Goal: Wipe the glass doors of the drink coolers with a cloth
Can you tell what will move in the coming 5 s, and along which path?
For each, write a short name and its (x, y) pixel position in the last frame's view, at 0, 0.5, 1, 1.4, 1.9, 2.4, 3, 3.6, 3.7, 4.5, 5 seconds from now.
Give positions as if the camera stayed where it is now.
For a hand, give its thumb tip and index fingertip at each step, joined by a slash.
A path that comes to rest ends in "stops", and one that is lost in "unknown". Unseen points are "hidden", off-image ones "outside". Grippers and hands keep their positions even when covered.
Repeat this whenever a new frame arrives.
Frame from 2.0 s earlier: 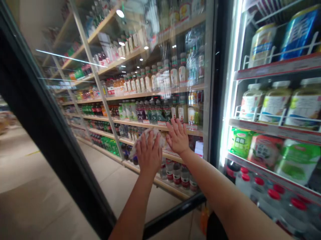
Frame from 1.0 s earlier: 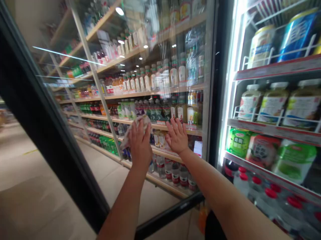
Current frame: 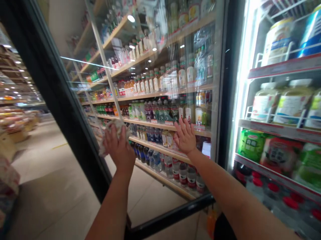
white cleaning cloth: (113, 134) (115, 127) (135, 122) (136, 123) (137, 120) (125, 126) (130, 132) (163, 145) (148, 133) (163, 148) (128, 157)
left hand: (130, 143)/(129, 129) (133, 136)/(129, 121) (148, 134)/(151, 120) (148, 133)/(152, 121) (147, 132)/(152, 119) (139, 137)/(139, 123) (142, 141)/(141, 126) (167, 146)/(174, 137) (154, 141)/(160, 129) (166, 151)/(174, 141) (136, 157)/(134, 144)

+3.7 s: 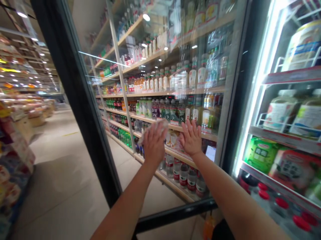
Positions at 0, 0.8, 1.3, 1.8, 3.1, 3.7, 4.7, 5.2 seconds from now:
white cleaning cloth: (154, 131) (167, 147) (133, 152) (161, 151) (124, 146) (159, 146) (163, 150) (146, 153)
left hand: (160, 138)/(166, 127) (171, 150)/(179, 141) (141, 152)/(140, 139) (165, 154)/(174, 147) (135, 147)/(127, 135) (162, 149)/(172, 143) (166, 155)/(177, 149) (157, 157)/(158, 146)

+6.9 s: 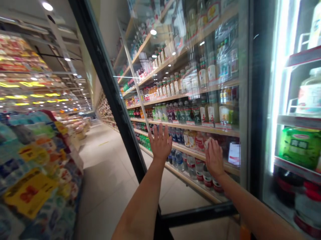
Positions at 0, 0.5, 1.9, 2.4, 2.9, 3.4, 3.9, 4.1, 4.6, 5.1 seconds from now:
white cleaning cloth: (211, 145) (190, 147) (216, 142) (197, 134) (219, 130) (193, 136) (218, 128) (197, 143) (216, 137) (192, 148)
right hand: (207, 148)/(210, 138) (187, 151)/(180, 143) (213, 148)/(217, 136) (196, 143)/(191, 132) (215, 138)/(219, 126) (192, 144)/(188, 133) (213, 137)/(217, 124) (196, 150)/(191, 140) (211, 140)/(214, 128) (193, 153)/(186, 143)

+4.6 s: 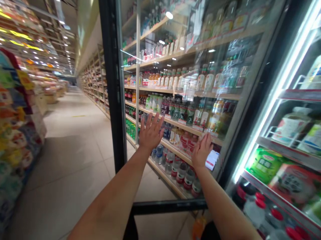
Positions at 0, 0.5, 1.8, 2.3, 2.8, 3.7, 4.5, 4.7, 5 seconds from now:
white cleaning cloth: (204, 141) (179, 145) (212, 118) (201, 118) (211, 109) (209, 98) (184, 88) (215, 99) (208, 96)
right hand: (198, 142)/(205, 132) (178, 150)/(174, 139) (205, 127)/(210, 115) (196, 128)/(199, 115) (204, 117)/(209, 105) (204, 105)/(208, 92) (184, 99)/(181, 85) (209, 103)/(215, 89) (201, 103)/(205, 89)

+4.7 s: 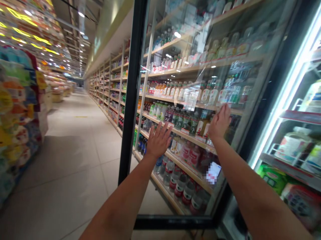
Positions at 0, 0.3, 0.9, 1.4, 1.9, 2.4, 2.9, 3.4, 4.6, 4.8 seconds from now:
white cleaning cloth: (221, 113) (214, 110) (225, 128) (201, 108) (229, 124) (188, 125) (181, 100) (179, 108) (166, 94) (173, 81)
left hand: (169, 138)/(172, 127) (169, 137)/(171, 126) (173, 115)/(175, 103) (178, 107)/(180, 93) (178, 107)/(180, 93) (178, 107)/(180, 93) (180, 111)/(183, 98) (183, 115)/(186, 114) (173, 101)/(173, 89) (180, 93)/(182, 80)
right hand: (216, 116)/(221, 104) (207, 116)/(212, 103) (219, 131)/(226, 121) (196, 116)/(197, 104) (226, 122)/(233, 113) (187, 129)/(185, 116) (183, 99)/(187, 89) (201, 115)/(206, 104) (200, 119)/(207, 108) (200, 119)/(207, 108)

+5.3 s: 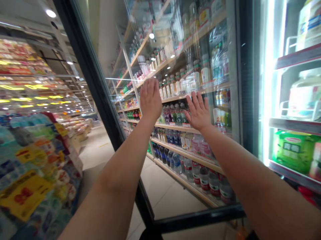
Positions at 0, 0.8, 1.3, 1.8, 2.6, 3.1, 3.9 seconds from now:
white cleaning cloth: (149, 87) (159, 91) (135, 86) (139, 87) (170, 94) (135, 105) (138, 112)
left hand: (158, 96)/(158, 83) (163, 100)/(167, 89) (148, 93)/(143, 81) (151, 98)/(150, 84) (172, 103)/(179, 90) (146, 110)/(144, 98) (149, 116)/(144, 104)

